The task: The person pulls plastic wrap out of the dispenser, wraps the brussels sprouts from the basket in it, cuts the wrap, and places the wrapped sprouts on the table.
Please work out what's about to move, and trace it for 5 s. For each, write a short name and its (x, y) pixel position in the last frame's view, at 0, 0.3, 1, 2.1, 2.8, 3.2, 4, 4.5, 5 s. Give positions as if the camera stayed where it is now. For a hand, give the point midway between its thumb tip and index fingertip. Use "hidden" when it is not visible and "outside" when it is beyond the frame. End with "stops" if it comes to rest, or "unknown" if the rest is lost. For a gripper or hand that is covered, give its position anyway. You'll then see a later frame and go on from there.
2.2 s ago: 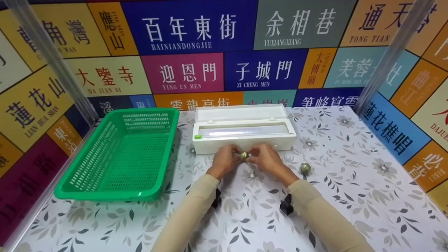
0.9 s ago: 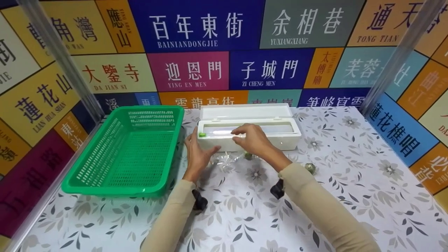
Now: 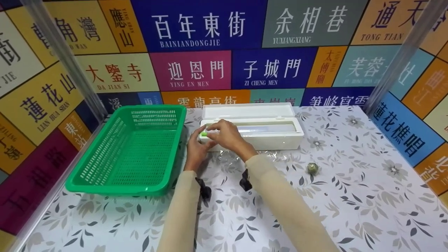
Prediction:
green slide cutter: (204, 134) (204, 134) (207, 133) (260, 132) (299, 133) (298, 132) hidden hidden (298, 132)
left hand: (214, 130) (214, 131) (214, 131) (215, 131) (215, 131) (215, 131) (215, 135) (217, 141) (216, 161)
right hand: (212, 129) (208, 131) (210, 131) (265, 129) (305, 127) (304, 128) (294, 133) (294, 142) (295, 155)

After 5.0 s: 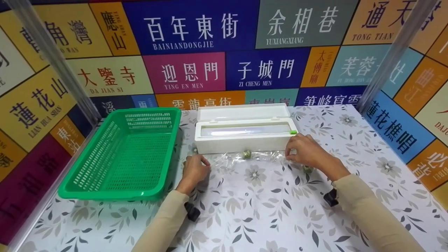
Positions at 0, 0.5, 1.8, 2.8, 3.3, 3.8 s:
left hand: (212, 163) (216, 154) (246, 150) (245, 154) (246, 152) (250, 159)
right hand: (291, 155) (286, 146) (251, 151) (252, 155) (255, 154) (251, 160)

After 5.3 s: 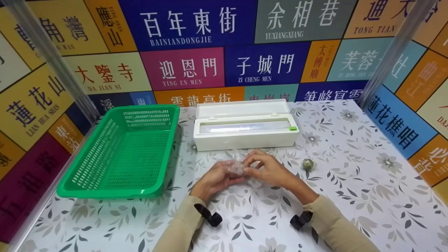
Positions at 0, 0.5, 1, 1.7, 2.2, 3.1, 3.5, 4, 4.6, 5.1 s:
brussels sprout: (239, 169) (243, 167) (244, 168) (243, 172) (242, 172) (244, 173) (244, 174) (245, 175) (243, 178) (243, 178)
clear plastic wrap sheet: (236, 167) (237, 155) (238, 155) (239, 157) (240, 160) (243, 169) (243, 172) (244, 173) (243, 177) (243, 178)
left hand: (247, 163) (246, 162) (246, 161) (248, 166) (247, 167) (249, 169) (247, 171) (246, 173) (248, 175) (248, 169)

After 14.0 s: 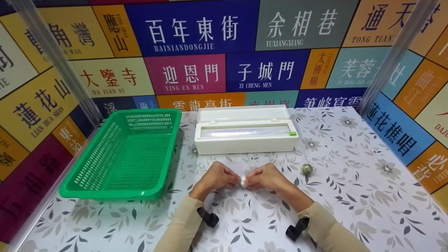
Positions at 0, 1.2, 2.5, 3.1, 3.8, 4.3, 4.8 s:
brussels sprout: (243, 181) (242, 181) (241, 177) (245, 172) (265, 162) (291, 154) (296, 154)
clear plastic wrap sheet: (243, 181) (242, 181) (241, 177) (245, 172) (265, 163) (291, 156) (296, 156)
left hand: (243, 177) (245, 178) (241, 168) (249, 167) (269, 156) (293, 150) (299, 153)
right hand: (250, 178) (249, 178) (249, 171) (251, 168) (273, 157) (297, 148) (302, 150)

